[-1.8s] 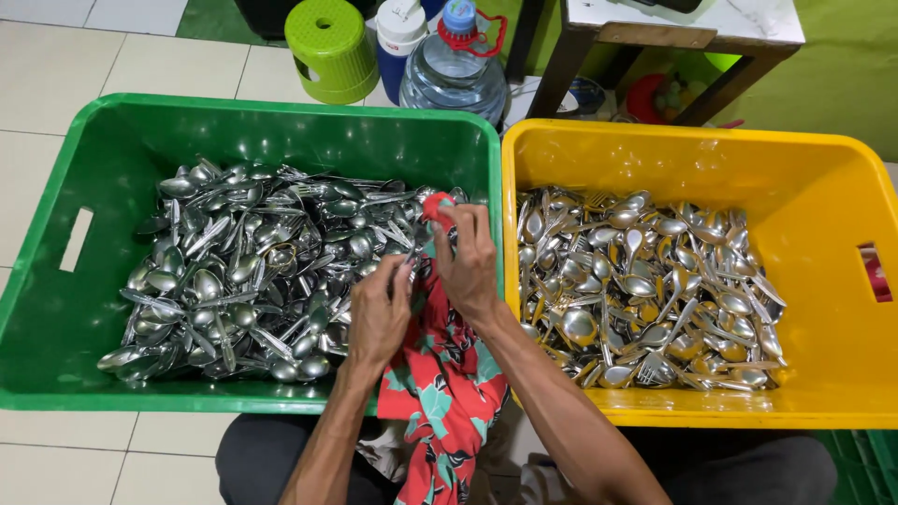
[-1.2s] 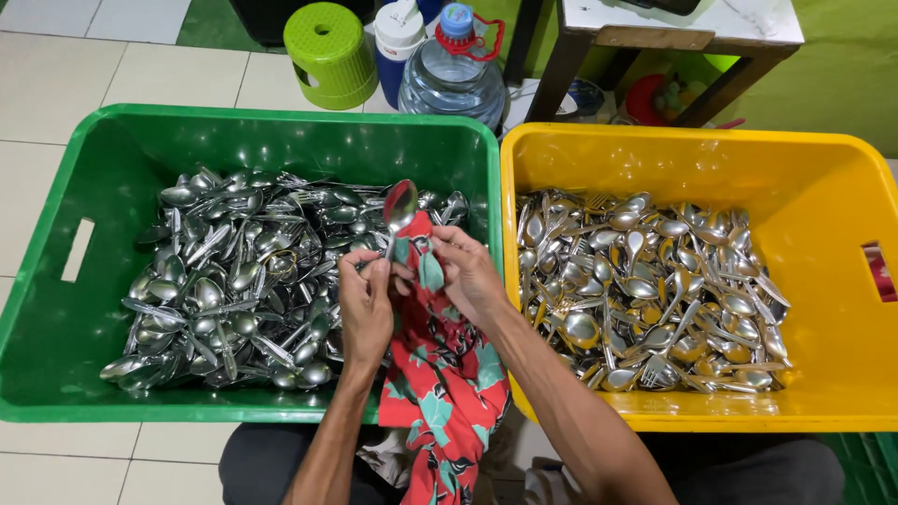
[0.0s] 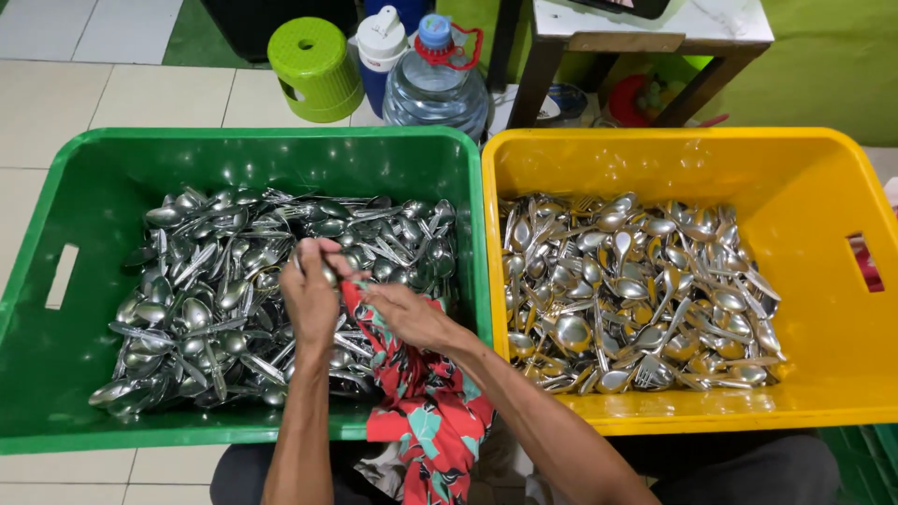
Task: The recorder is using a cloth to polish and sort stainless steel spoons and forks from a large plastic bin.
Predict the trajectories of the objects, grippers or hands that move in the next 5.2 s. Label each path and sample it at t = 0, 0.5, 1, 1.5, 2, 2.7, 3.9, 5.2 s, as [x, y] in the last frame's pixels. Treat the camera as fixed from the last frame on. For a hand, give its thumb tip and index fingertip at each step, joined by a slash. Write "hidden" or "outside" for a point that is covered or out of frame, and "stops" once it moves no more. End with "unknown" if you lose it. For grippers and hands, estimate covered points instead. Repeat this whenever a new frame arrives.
red floral cloth: [428, 393] [428, 390] [426, 404] [428, 370] [426, 395] [429, 392] [434, 373] [419, 413]
stainless steel spoon: [344, 288] [358, 256] [300, 283] [350, 300] [356, 290] [322, 252] [395, 251] [518, 189]
left hand: [300, 241]/[336, 250] [299, 234]/[339, 241] [228, 236]/[281, 225] [276, 230]/[335, 245] [315, 237]/[362, 260] [327, 257]/[361, 247] [379, 280]/[385, 258] [377, 234]/[371, 182]
right hand: [373, 298]/[363, 318] [378, 266]/[381, 252] [357, 324]/[357, 316] [427, 238]/[416, 241] [380, 300]/[369, 315] [380, 293]/[375, 297] [425, 232]/[420, 230] [367, 312]/[374, 320]

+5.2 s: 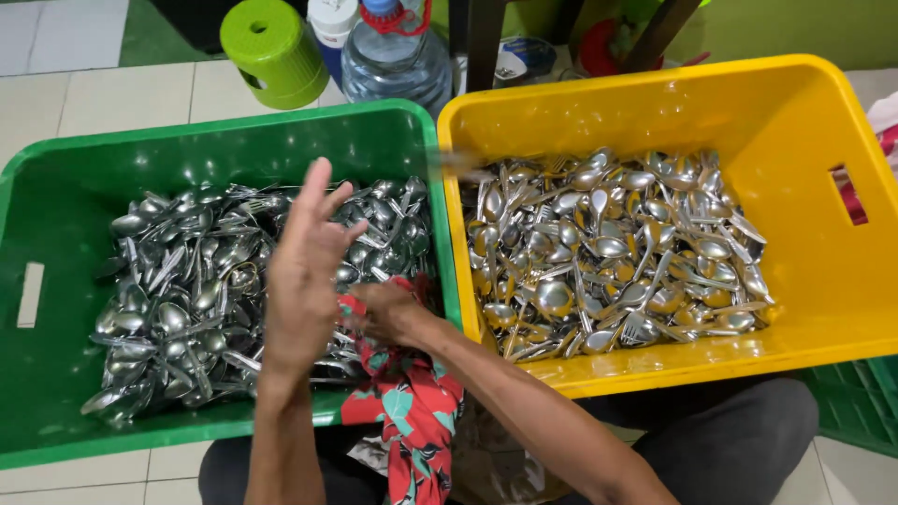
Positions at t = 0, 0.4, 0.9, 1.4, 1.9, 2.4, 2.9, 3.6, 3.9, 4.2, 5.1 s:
red floral cloth: [410, 397] [409, 380] [396, 379] [412, 392] [406, 382] [413, 360] stops
left hand: [320, 227]/[313, 171] [358, 306]/[352, 303] [307, 294]/[310, 270] [400, 314]/[404, 305] [295, 292]/[299, 285] [309, 269]/[307, 264] [319, 252]/[317, 247] [334, 283]/[350, 297] [336, 288]/[354, 302] [338, 288]/[353, 300] [341, 285]/[357, 286]
right hand: [348, 302]/[357, 309] [358, 257]/[362, 248] [349, 307]/[343, 287] [381, 222]/[369, 222] [373, 243]/[381, 210] [373, 244]/[372, 219] [374, 245]/[376, 213] [365, 255]/[337, 237] [388, 230]/[361, 211] [386, 235]/[367, 217] [373, 236]/[359, 215]

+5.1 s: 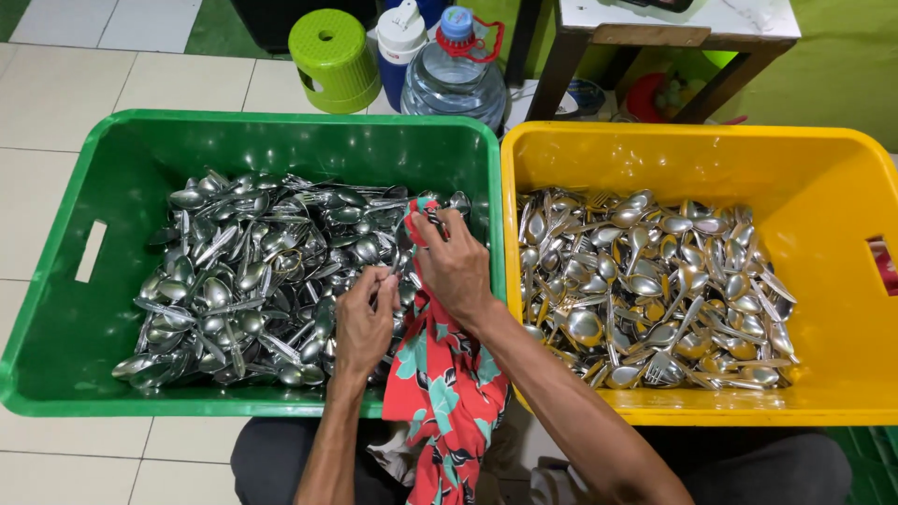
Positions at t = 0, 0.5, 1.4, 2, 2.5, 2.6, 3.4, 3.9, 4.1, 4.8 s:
red floral cloth: [445, 368] [447, 370] [445, 367] [449, 366] [445, 382] [448, 382] [447, 361] [440, 362] [439, 369] [443, 390]
stainless steel spoon: [400, 260] [365, 240] [408, 238] [448, 232] [392, 266] [349, 273] [337, 283] [358, 277] [365, 268] [373, 274]
left hand: [387, 279]/[402, 282] [358, 271]/[369, 263] [390, 271]/[393, 267] [425, 322]/[423, 313] [365, 222]/[401, 225] [305, 216]/[338, 214] [285, 218]/[317, 216] [306, 213]/[344, 221] [331, 215]/[363, 234] [342, 217]/[369, 238]
right hand: [422, 237]/[414, 215] [420, 257]/[412, 242] [408, 245]/[403, 236] [451, 223]/[440, 241] [389, 291]/[383, 298] [395, 321]/[386, 306] [413, 289]/[434, 225] [417, 266]/[422, 284] [387, 277]/[390, 284] [384, 306]/[392, 309]

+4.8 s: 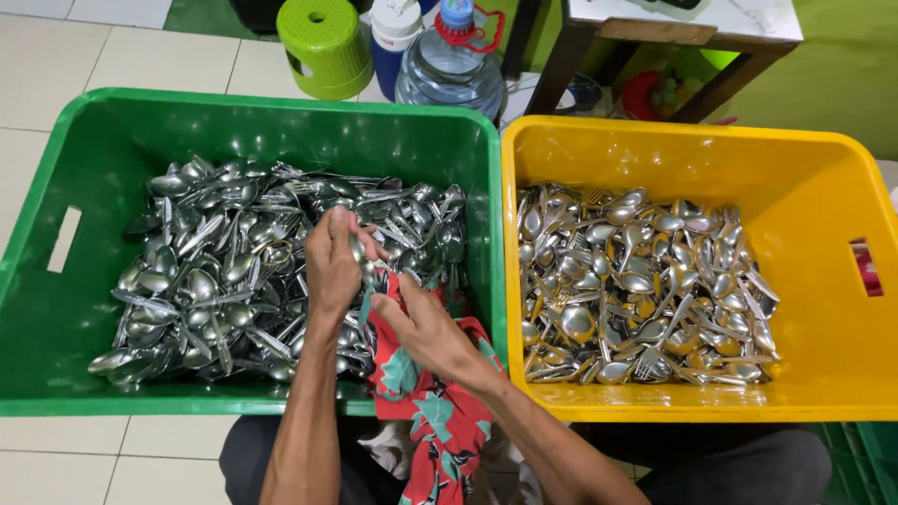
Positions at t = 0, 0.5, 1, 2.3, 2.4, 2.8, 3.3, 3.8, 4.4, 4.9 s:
red floral cloth: [436, 390] [435, 378] [434, 391] [448, 360] [446, 361] [434, 391] [442, 368] [443, 368] [441, 375] [433, 377]
stainless steel spoon: [365, 271] [331, 276] [363, 279] [268, 268] [266, 268] [357, 235] [399, 247] [400, 249] [396, 257] [357, 253]
left hand: [333, 210]/[361, 233] [286, 197]/[341, 200] [348, 216]/[373, 211] [205, 232]/[247, 227] [201, 227]/[242, 222] [368, 238]/[396, 248] [393, 253]/[410, 276] [396, 260]/[411, 253] [386, 234]/[403, 220] [335, 222]/[367, 207]
right hand: [377, 304]/[384, 307] [421, 273]/[416, 258] [367, 289]/[352, 268] [339, 352]/[357, 344] [348, 357]/[368, 351] [383, 305]/[397, 310] [406, 237]/[402, 221] [410, 223]/[401, 206] [387, 269]/[388, 274] [369, 275]/[358, 248]

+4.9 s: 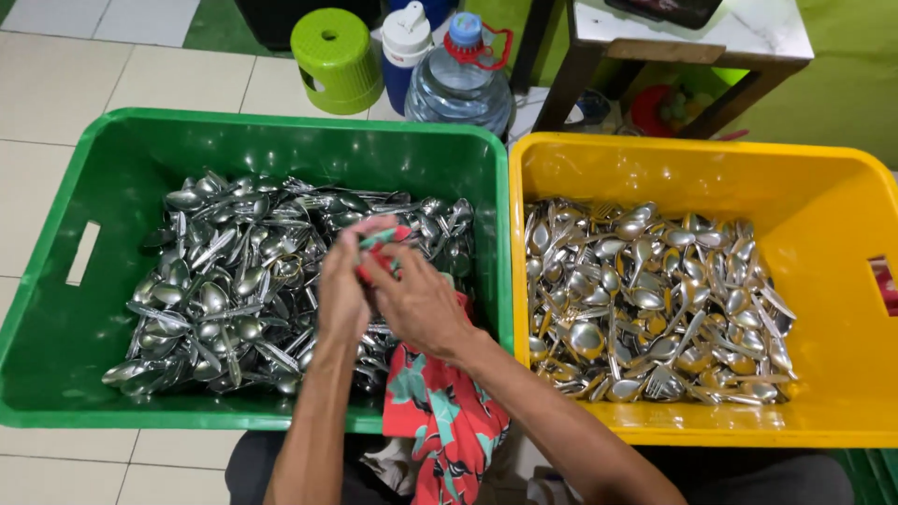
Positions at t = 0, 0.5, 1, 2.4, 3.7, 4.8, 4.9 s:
red floral cloth: [442, 390] [442, 385] [434, 389] [439, 401] [441, 391] [425, 405] [425, 405]
stainless steel spoon: [368, 267] [346, 284] [333, 279] [334, 281] [363, 244] hidden hidden
left hand: [347, 237]/[378, 222] [289, 227]/[322, 226] [284, 227]/[309, 219] [309, 230]/[316, 229] [359, 249]/[383, 254] [364, 274]/[365, 248] [365, 268]/[366, 247]
right hand: [379, 289]/[369, 262] [395, 274]/[392, 277] [375, 316]/[374, 317] [388, 301]/[380, 282] [382, 298]/[385, 287] [386, 334]/[393, 330] [385, 335]/[391, 333]

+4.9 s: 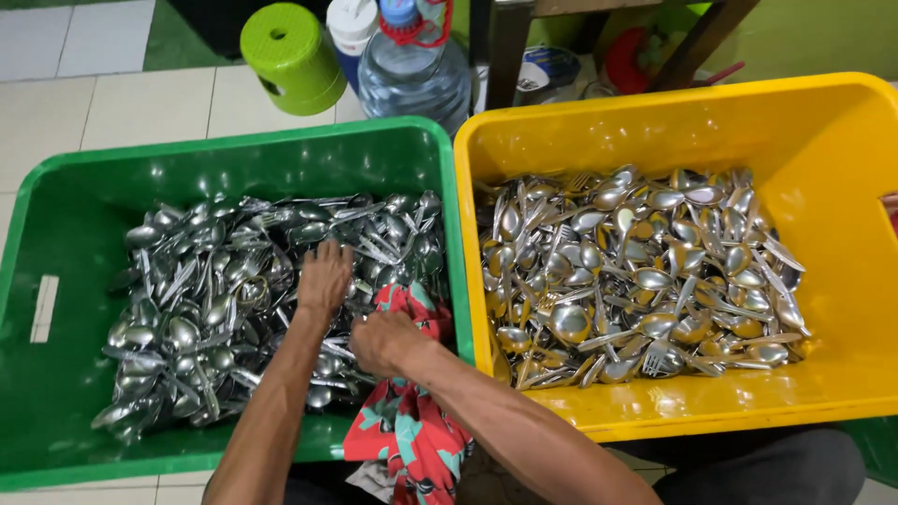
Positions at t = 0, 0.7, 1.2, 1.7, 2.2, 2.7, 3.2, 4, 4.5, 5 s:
red floral cloth: [411, 407] [411, 384] [404, 399] [403, 397] [410, 387] [412, 384] [406, 390] [409, 392] [415, 392] [414, 384]
stainless steel spoon: hidden [312, 284] [314, 279] [318, 251] [367, 193] [360, 199] [320, 236] [362, 261] [370, 274] [352, 260]
left hand: [345, 272]/[342, 251] [278, 240]/[281, 247] [294, 231]/[297, 242] [289, 234]/[300, 238] [368, 266]/[367, 267] [380, 269]/[381, 257] [343, 250]/[363, 256] [350, 286]/[367, 296] [355, 296]/[374, 307] [348, 287]/[361, 276]
right hand: [361, 343]/[370, 339] [377, 255]/[371, 236] [335, 309]/[337, 307] [346, 301]/[351, 302] [376, 252]/[376, 257] [384, 246]/[374, 246] [352, 279]/[345, 260] [380, 257]/[368, 236] [389, 252]/[375, 240] [400, 243]/[386, 221]

